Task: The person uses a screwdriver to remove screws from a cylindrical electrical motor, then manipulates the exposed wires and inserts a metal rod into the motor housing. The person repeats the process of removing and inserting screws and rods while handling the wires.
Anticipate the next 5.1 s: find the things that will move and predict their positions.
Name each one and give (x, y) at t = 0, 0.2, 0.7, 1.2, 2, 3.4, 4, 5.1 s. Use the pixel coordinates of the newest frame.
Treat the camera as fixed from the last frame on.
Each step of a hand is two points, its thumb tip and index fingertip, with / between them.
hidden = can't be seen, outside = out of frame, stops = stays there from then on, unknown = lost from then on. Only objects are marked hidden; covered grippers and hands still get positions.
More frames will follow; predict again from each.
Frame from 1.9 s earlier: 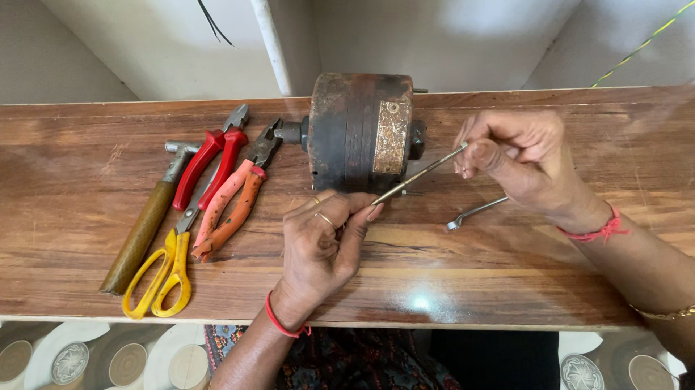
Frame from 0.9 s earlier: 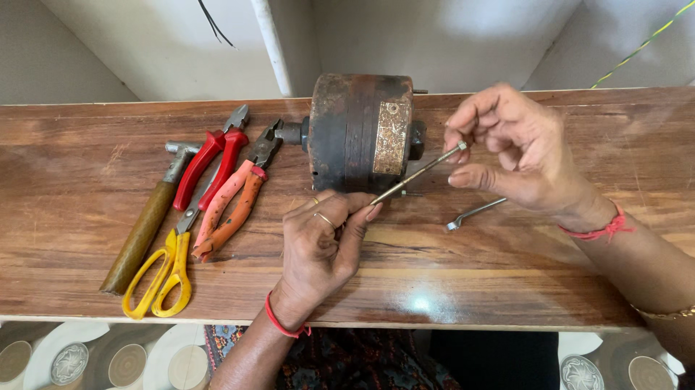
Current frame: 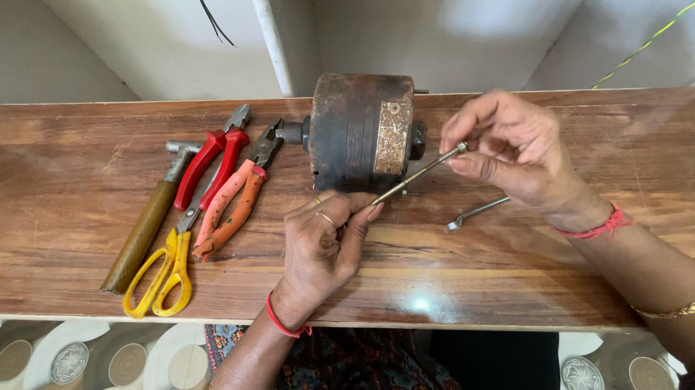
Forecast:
cylindrical electric motor: (362, 132) (362, 132) (362, 132) (362, 132) (362, 132) (362, 132) (362, 132) (354, 173)
long metal bolt: (418, 174) (418, 173) (418, 173) (419, 173) (421, 172) (423, 175) (478, 149) hidden
long metal bolt: (421, 91) (421, 91) (421, 91) (421, 91) (421, 91) (421, 91) (421, 91) (422, 119)
small hex nut: (462, 147) (459, 145) (459, 145) (459, 147) (457, 146) (458, 150) (507, 108) hidden
left hand: (377, 206)/(374, 204) (376, 206)/(374, 204) (375, 205)/(373, 202) (375, 206)/(373, 202) (376, 206)/(374, 203) (378, 207)/(376, 205) (407, 219)/(394, 202) (374, 167)/(346, 96)
right hand: (465, 163)/(464, 141) (456, 160)/(454, 156) (460, 166)/(458, 149) (463, 170)/(461, 139) (461, 172)/(455, 147) (462, 159)/(458, 154) (494, 114)/(488, 114) (458, 125)/(442, 126)

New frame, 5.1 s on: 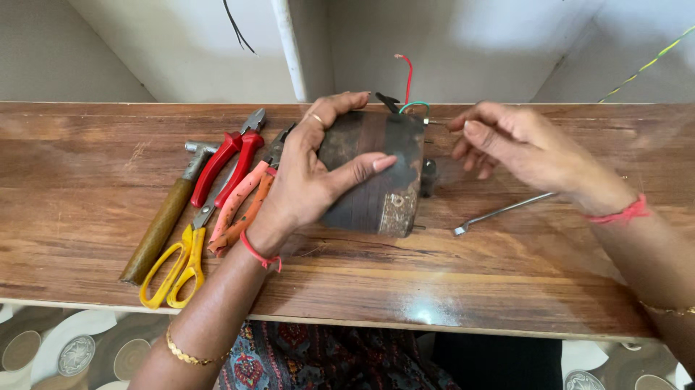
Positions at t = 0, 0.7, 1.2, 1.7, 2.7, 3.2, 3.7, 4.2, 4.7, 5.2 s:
cylindrical electric motor: (369, 171) (376, 182) (387, 158) (386, 149) (388, 149) (392, 147) (391, 150) (389, 147) stops
long metal bolt: (435, 122) (445, 140) (455, 147) (442, 125) (452, 120) (447, 112) hidden hidden hidden (448, 100)
small hex nut: (426, 121) (434, 139) (444, 145) (438, 125) (441, 120) (443, 113) (443, 123) (441, 115) (443, 115) (438, 100)
left hand: (388, 165)/(365, 100) (389, 210)/(330, 120) (395, 219)/(343, 116) (342, 113)/(339, 108) (335, 106)/(330, 125) (338, 109)/(332, 123) (339, 110)/(333, 124) (337, 109)/(331, 121) (337, 106)/(331, 121) (336, 105)/(330, 115)
right hand: (469, 130)/(453, 131) (418, 256)/(423, 120) (419, 232)/(443, 96) (452, 124)/(458, 132) (458, 139)/(454, 110) (454, 142)/(452, 106) (444, 124)/(442, 114) (455, 137)/(450, 118) (447, 127)/(448, 126) (470, 118)/(461, 119)

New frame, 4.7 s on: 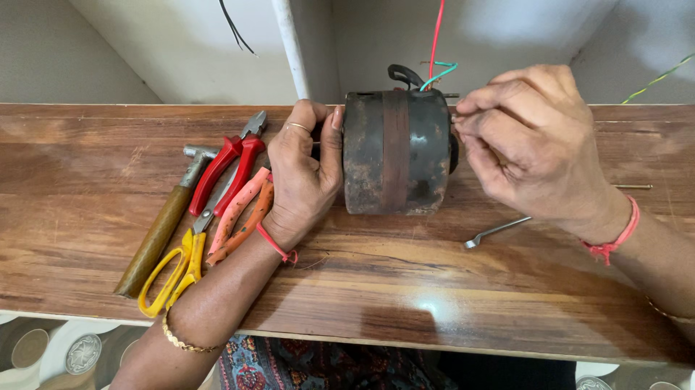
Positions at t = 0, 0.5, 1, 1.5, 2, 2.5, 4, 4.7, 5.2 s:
small hex nut: (454, 118) (449, 102) (450, 103) (451, 106) (452, 121) (451, 113) hidden hidden hidden
right hand: (459, 132)/(460, 131) (484, 122)/(475, 122) (463, 95)/(444, 109) (460, 118)/(463, 154) (462, 122)/(462, 113) (458, 119)/(457, 114) (455, 122)/(455, 135) (453, 118)/(459, 118) (449, 110)/(459, 132)

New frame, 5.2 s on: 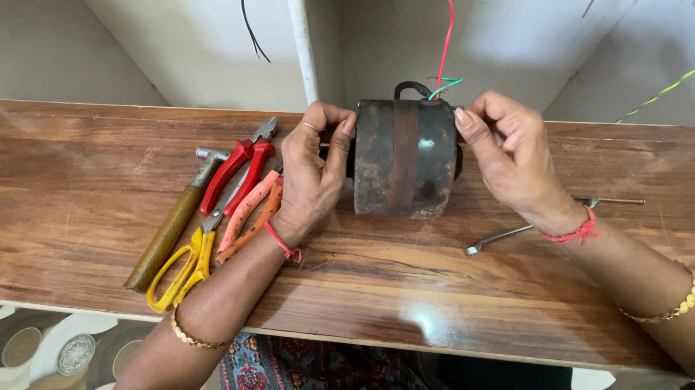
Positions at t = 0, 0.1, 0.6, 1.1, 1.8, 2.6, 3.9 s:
right hand: (459, 119)/(467, 140) (460, 126)/(465, 128) (464, 128)/(464, 135) (463, 121)/(469, 144) (462, 126)/(464, 145) (463, 134)/(465, 129) (466, 120)/(460, 139)

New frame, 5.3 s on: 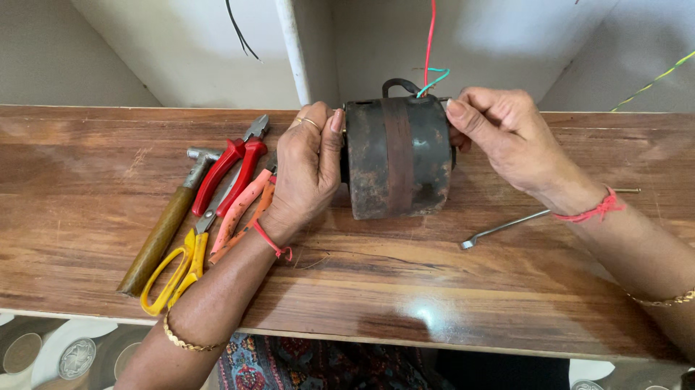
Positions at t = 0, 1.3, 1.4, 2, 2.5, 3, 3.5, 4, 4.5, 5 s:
left hand: (339, 114)/(327, 139) (338, 113)/(325, 137) (337, 113)/(324, 139) (335, 112)/(324, 137) (334, 110)/(326, 135) (336, 110)/(331, 143) (341, 115)/(334, 123) (340, 117)/(335, 122) (330, 111)/(334, 122) (325, 106)/(337, 144)
right hand: (455, 113)/(448, 136) (463, 103)/(450, 127) (451, 116)/(448, 129) (452, 126)/(454, 126) (467, 100)/(454, 121) (450, 118)/(457, 114) (450, 119)/(456, 117) (452, 122)/(458, 120) stops

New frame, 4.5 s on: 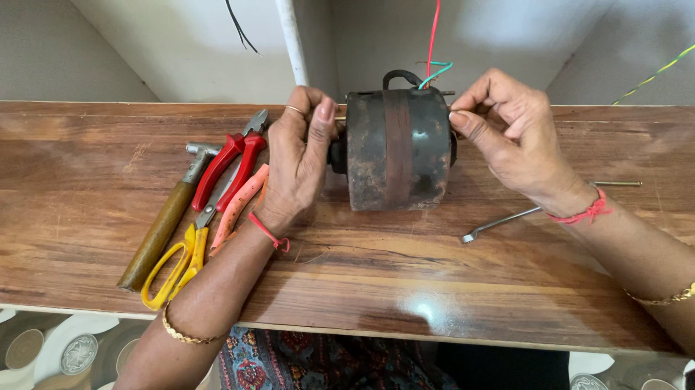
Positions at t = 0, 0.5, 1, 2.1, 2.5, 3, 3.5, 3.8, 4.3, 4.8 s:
long metal bolt: (340, 118) (336, 117) (341, 117) (332, 117) (329, 116) (339, 116) (336, 117) (338, 116) (343, 115) (327, 111)
left hand: (327, 103)/(332, 115) (323, 99)/(335, 137) (334, 99)/(321, 129) (339, 106)/(333, 118) (339, 110)/(331, 113) (331, 98)/(330, 128) (323, 97)/(336, 132) (341, 112)/(334, 118) (332, 108)/(327, 111) (298, 90)/(321, 117)

